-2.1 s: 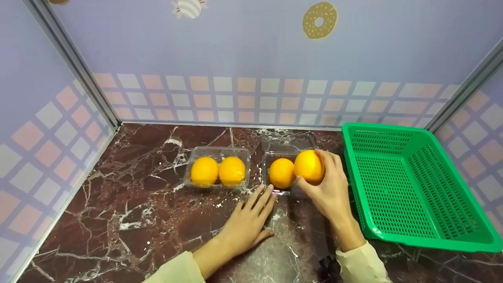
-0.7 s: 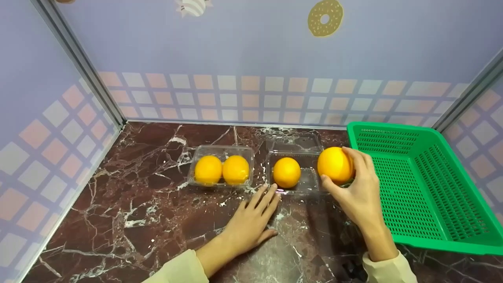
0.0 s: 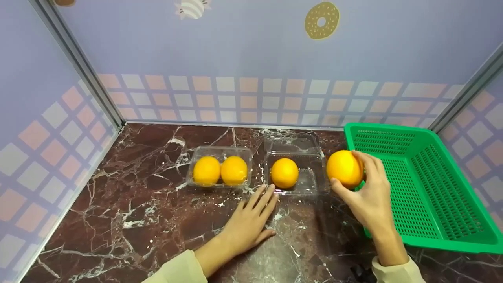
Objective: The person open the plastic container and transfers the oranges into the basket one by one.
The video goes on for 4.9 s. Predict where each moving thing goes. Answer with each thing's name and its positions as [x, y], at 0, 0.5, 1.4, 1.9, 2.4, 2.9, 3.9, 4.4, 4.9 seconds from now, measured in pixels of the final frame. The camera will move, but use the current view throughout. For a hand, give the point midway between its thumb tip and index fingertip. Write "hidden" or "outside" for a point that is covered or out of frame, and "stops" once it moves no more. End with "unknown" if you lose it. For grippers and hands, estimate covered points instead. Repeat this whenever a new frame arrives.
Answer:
orange: [345, 168] [355, 171] [369, 176] [372, 178] [382, 183] [385, 187] [387, 202] [385, 210] [385, 212]
right hand: [340, 164] [349, 165] [363, 170] [367, 172] [374, 176] [378, 180] [375, 196] [374, 202] [372, 205]

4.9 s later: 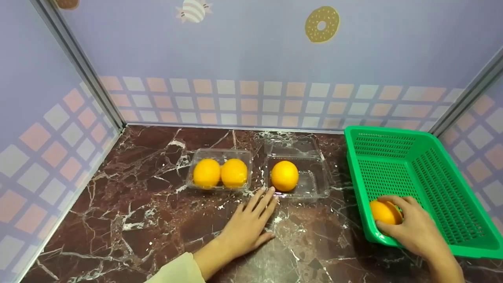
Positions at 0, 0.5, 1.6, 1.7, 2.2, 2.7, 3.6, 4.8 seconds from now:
right hand: [373, 209] [373, 209] [373, 207] [373, 207] [374, 206] [375, 200] [369, 182] [317, 188]

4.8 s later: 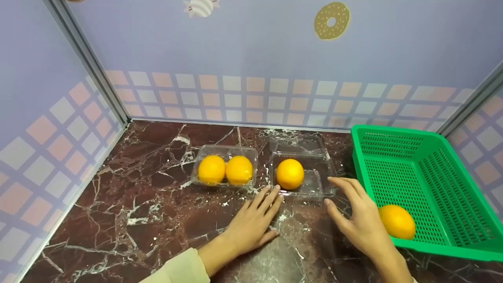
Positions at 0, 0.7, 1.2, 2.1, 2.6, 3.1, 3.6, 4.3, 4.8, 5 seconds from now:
right hand: [324, 187] [311, 186] [304, 187] [296, 184] [292, 182] [289, 178] [283, 175] [279, 169] stops

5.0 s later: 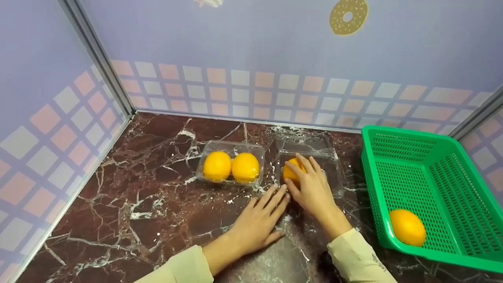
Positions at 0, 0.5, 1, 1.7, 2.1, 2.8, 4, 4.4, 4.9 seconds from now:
right hand: [284, 168] [288, 169] [294, 166] stops

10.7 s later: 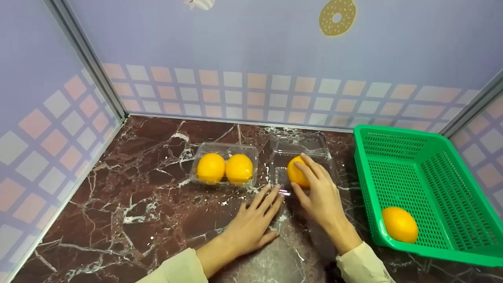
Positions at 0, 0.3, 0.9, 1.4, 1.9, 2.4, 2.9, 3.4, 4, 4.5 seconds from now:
orange: [301, 171] [303, 175] [310, 179] [321, 182] [337, 183] [354, 184] [374, 184] [399, 189] [426, 197] [433, 201]
right hand: [291, 169] [293, 171] [300, 178] [312, 182] [327, 183] [344, 182] [363, 182] [391, 186] [416, 190] [423, 192]

